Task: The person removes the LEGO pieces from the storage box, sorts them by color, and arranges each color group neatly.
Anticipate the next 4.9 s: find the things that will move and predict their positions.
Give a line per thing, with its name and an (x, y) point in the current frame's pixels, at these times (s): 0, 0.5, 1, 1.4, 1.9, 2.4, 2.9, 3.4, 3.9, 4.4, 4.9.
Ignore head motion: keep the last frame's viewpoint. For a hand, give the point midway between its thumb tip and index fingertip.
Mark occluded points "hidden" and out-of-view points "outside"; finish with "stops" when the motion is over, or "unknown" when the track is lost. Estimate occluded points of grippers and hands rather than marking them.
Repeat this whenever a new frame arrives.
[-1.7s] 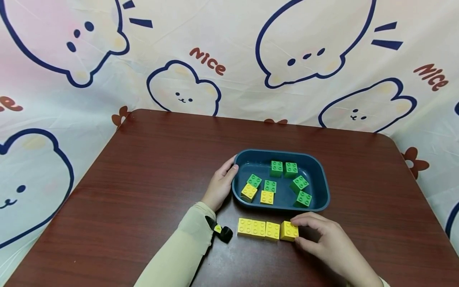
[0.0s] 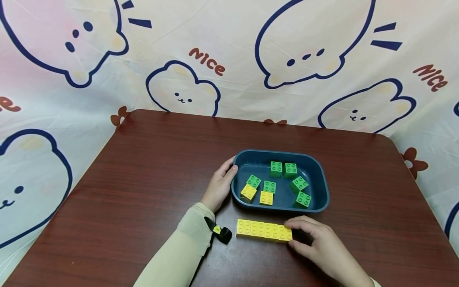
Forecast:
yellow square LEGO brick: (266, 198) (266, 198) (266, 198) (266, 198) (266, 198) (266, 198) (266, 198) (266, 197) (266, 195) (269, 192) (279, 195)
right hand: (280, 235) (280, 233) (282, 222) (276, 206) (270, 200) (269, 198) (266, 195) (264, 196) (264, 193) (269, 191) (280, 194)

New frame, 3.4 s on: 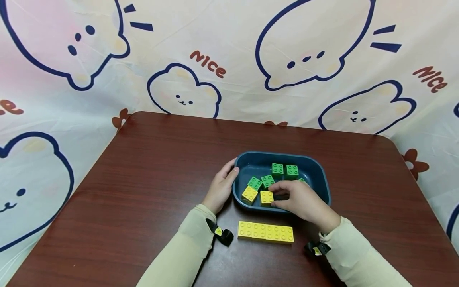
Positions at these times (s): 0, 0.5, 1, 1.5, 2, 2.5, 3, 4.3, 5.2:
yellow square LEGO brick: (267, 199) (267, 196) (270, 193) (280, 197) (293, 211) (301, 220) (303, 223) (301, 234) (300, 235)
right hand: (265, 197) (265, 195) (270, 193) (281, 195) (294, 211) (301, 220) (302, 222) (299, 236) (298, 237)

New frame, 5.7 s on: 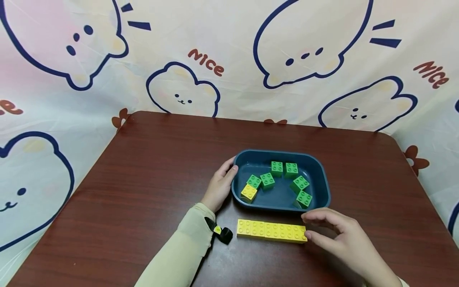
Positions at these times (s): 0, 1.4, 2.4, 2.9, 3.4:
right hand: (299, 225) (249, 201) (247, 192) stops

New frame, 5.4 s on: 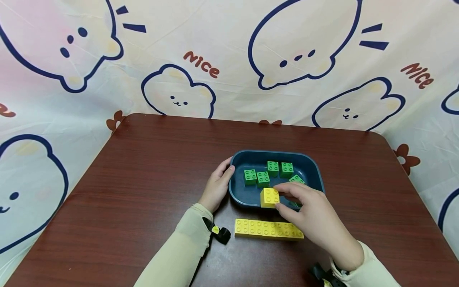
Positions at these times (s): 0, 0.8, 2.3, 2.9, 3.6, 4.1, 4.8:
yellow square LEGO brick: (270, 198) (289, 214) (306, 216) (313, 217) (314, 224) (311, 227) (310, 230)
right hand: (269, 197) (287, 213) (307, 214) (314, 217) (314, 224) (310, 228) (307, 232)

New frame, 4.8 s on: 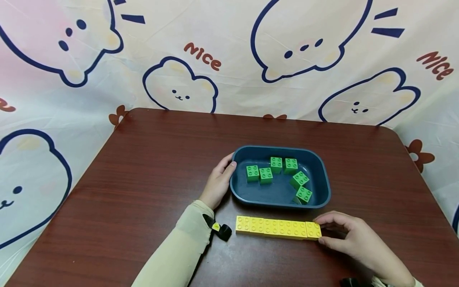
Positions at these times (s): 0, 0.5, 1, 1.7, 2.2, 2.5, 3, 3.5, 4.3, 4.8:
right hand: (311, 231) (310, 231) (311, 227) (314, 211) (296, 201) (288, 189) (271, 171) (256, 161) (250, 159) (250, 161)

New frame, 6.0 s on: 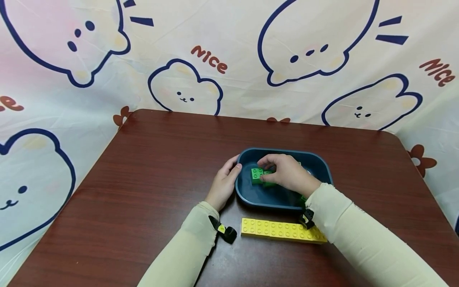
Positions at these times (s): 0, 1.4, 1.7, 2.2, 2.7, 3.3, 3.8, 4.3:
green square LEGO brick: (257, 175) (258, 175) (258, 175) (260, 176) (261, 179) (258, 181) (259, 185) (257, 194)
right hand: (253, 172) (254, 173) (254, 173) (258, 174) (258, 179) (256, 183) (257, 185) (256, 194)

